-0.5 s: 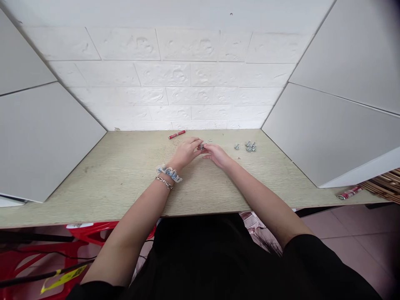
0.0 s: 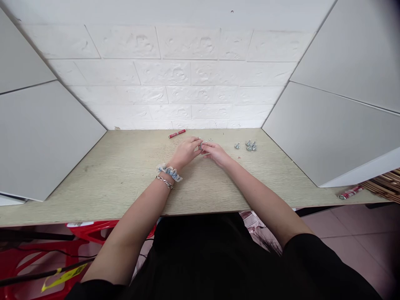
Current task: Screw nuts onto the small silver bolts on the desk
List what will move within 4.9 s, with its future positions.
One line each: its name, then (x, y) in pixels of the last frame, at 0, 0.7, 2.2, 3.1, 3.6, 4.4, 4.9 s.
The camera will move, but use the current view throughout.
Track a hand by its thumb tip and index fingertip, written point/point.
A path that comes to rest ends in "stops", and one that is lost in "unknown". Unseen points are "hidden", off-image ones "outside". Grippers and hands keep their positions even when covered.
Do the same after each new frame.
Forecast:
small silver bolt with nut: (201, 148) (202, 149) (204, 150) (225, 151) (235, 151) stops
left hand: (202, 149)/(203, 142) (202, 150)/(205, 143) (204, 153)/(208, 144) (191, 146)/(194, 143) (192, 150)/(194, 149) (197, 152)/(196, 151) (197, 153)/(192, 152)
right hand: (200, 147)/(199, 148) (202, 146)/(199, 148) (201, 147)/(200, 150) (219, 142)/(217, 140) (206, 145)/(204, 141) (201, 149)/(196, 141) (201, 147)/(198, 139)

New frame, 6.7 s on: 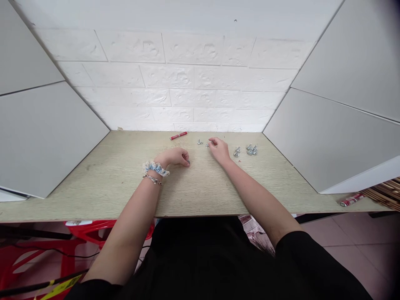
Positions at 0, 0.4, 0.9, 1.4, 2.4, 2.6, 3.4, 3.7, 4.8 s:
small silver bolt: (188, 162) (192, 155) (193, 154) (193, 153) (193, 150) stops
flat silver washer: (209, 142) (205, 143) (199, 147) (196, 148) stops
left hand: (188, 166)/(185, 163) (195, 153)/(192, 153) (195, 150)/(197, 153) (196, 153)/(198, 151) (196, 147)/(198, 149) (198, 146)/(200, 150) (193, 138)/(202, 148) (192, 138)/(201, 147) (195, 148)/(197, 147)
right hand: (210, 143)/(208, 141) (206, 145)/(203, 144) (199, 144)/(198, 147) (196, 149)/(194, 150) (196, 149)/(194, 149) (196, 148)/(195, 149) (196, 149)/(194, 148) (196, 149)/(198, 147) (211, 148)/(210, 139)

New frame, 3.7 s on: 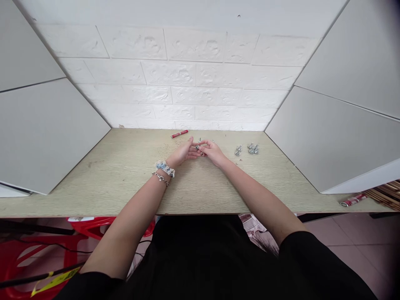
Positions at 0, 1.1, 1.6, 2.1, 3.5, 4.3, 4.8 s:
small silver nut: (208, 144) (208, 144) (208, 144) (212, 145) (202, 146) (198, 150) (198, 149)
left hand: (193, 136)/(202, 146) (196, 146)/(198, 145) stops
right hand: (197, 148)/(199, 145) (212, 146)/(211, 137) (210, 148)/(210, 139) (213, 148)/(212, 145) (202, 150)/(204, 147) (199, 153)/(199, 150) (199, 153)/(197, 149)

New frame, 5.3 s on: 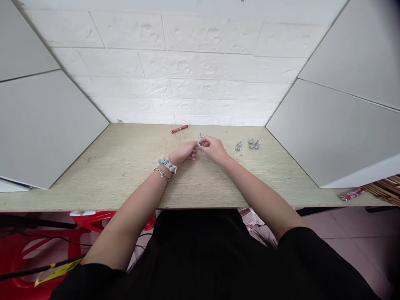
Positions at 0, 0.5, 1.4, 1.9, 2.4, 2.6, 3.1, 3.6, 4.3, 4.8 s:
left hand: (200, 142)/(201, 148) (201, 144)/(205, 148) (201, 144)/(197, 150) (201, 145)/(197, 150) (197, 138)/(196, 143) stops
right hand: (198, 148)/(199, 145) (198, 148)/(196, 145) (197, 147)/(194, 146) (196, 146)/(197, 147) (202, 138)/(203, 148) (200, 136)/(202, 149) (197, 142)/(200, 141) (200, 143)/(198, 140) (202, 138)/(200, 149) (202, 145)/(201, 141)

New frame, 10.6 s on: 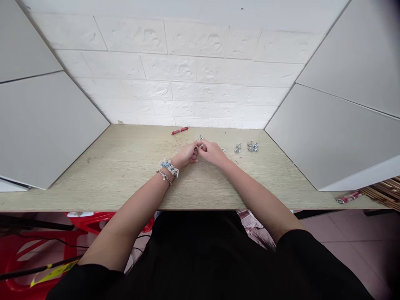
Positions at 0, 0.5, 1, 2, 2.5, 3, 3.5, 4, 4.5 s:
small silver bolt: (197, 148) (197, 148) (198, 148) (199, 148) (198, 148) (198, 148) (198, 146) (206, 139) (242, 140)
flat silver washer: (196, 148) hidden hidden (197, 148) hidden hidden hidden (206, 139) (241, 140)
small silver nut: (198, 148) hidden hidden (199, 148) hidden hidden hidden (207, 139) (242, 139)
left hand: (198, 141)/(202, 149) (198, 141)/(200, 149) (199, 141)/(199, 150) (200, 141)/(203, 149) (200, 141)/(200, 151) (201, 143)/(202, 151) (199, 141)/(201, 150) (197, 139)/(200, 138) (198, 139)/(204, 145)
right hand: (198, 148)/(198, 150) (198, 146)/(200, 153) (199, 147)/(200, 153) (202, 151)/(198, 148) (198, 147)/(200, 152) (200, 150)/(200, 153) (199, 147)/(197, 150) (209, 136)/(209, 141) (246, 132)/(246, 137)

